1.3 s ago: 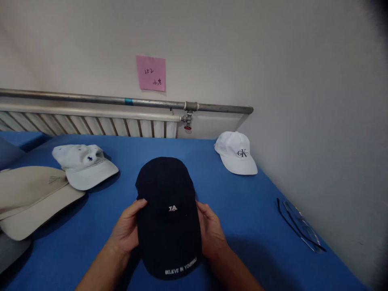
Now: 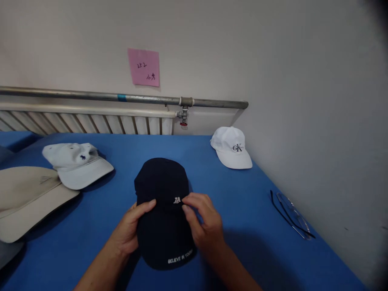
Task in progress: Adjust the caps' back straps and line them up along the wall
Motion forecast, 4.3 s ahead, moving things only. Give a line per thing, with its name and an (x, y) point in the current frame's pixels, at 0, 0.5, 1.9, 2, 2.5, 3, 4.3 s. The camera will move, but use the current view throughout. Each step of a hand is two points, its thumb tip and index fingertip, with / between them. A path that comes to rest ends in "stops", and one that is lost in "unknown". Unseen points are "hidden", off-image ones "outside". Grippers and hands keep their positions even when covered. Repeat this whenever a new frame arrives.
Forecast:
navy baseball cap with white lettering: (164, 210) (167, 214) (167, 215) (168, 215) (165, 217) (163, 222) (156, 223)
left hand: (160, 202)/(162, 196) (164, 205)/(167, 200) (165, 205)/(167, 201) (165, 205)/(167, 201) (160, 206)/(163, 201) (156, 208)/(157, 211) (134, 196)/(134, 186)
right hand: (189, 205)/(183, 202) (181, 211)/(180, 203) (182, 211)/(180, 204) (183, 211)/(180, 207) (183, 212)/(179, 208) (186, 216)/(178, 200) (191, 197)/(183, 194)

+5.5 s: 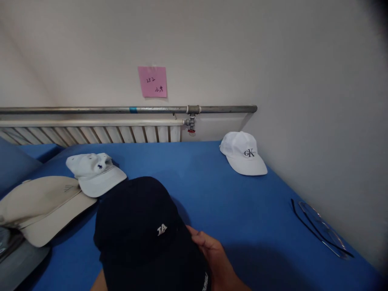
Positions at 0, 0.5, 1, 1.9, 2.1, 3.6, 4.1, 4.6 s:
navy baseball cap with white lettering: (145, 237) (148, 237) (170, 218) (182, 185) (180, 184) hidden hidden (210, 156)
right hand: (191, 236)/(177, 226) (189, 236)/(178, 226) (201, 217)/(195, 208) (206, 204)/(206, 209) (206, 206)/(207, 211) unknown

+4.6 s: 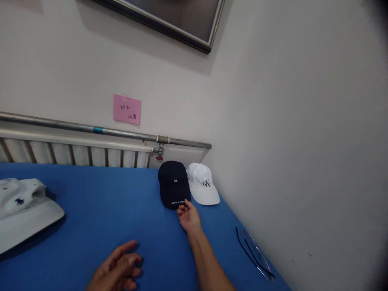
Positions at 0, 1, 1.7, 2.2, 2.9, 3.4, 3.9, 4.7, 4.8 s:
white cap with small polo logo: (24, 210) (24, 210) (86, 183) (141, 225) (118, 272) (122, 275) (112, 277) (106, 274) (106, 275)
left hand: (138, 249)/(137, 242) (53, 229)/(57, 228) (59, 224)/(62, 214) (82, 252)/(94, 235) (79, 223)/(78, 212) outside/(115, 287) (87, 272)/(82, 275) (85, 280)/(77, 280) (84, 284)/(78, 284)
right hand: (186, 195)/(183, 193) (142, 244)/(140, 243) (145, 235)/(143, 237) (178, 214)/(172, 214) (131, 271)/(135, 261) (138, 270)/(141, 260) (134, 289)/(133, 276) (152, 266)/(151, 260) (156, 260)/(156, 259)

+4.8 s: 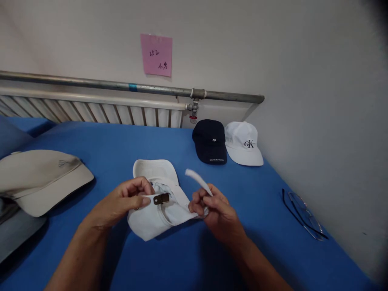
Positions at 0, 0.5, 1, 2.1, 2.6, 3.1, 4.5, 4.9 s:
left hand: (151, 199)/(146, 198) (168, 206)/(163, 209) (171, 212)/(168, 210) (169, 215)/(169, 209) (169, 217)/(171, 210) (161, 216)/(168, 212) (166, 217)/(170, 217) (167, 218)/(169, 217)
right hand: (203, 197)/(203, 197) (178, 213)/(176, 210) (177, 215)/(181, 209) (177, 239)/(178, 237) (177, 216)/(173, 218) (180, 208)/(178, 211) (177, 221)/(177, 225) (175, 220)/(176, 225)

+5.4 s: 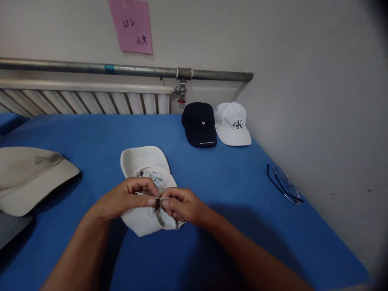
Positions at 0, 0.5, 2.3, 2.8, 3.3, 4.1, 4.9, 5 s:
white cap with small polo logo: (149, 189) (150, 191) (141, 178) (148, 179) (154, 181) (163, 169) (169, 167) (169, 167)
left hand: (157, 201)/(156, 200) (157, 196)/(159, 195) (150, 187)/(150, 187) unknown

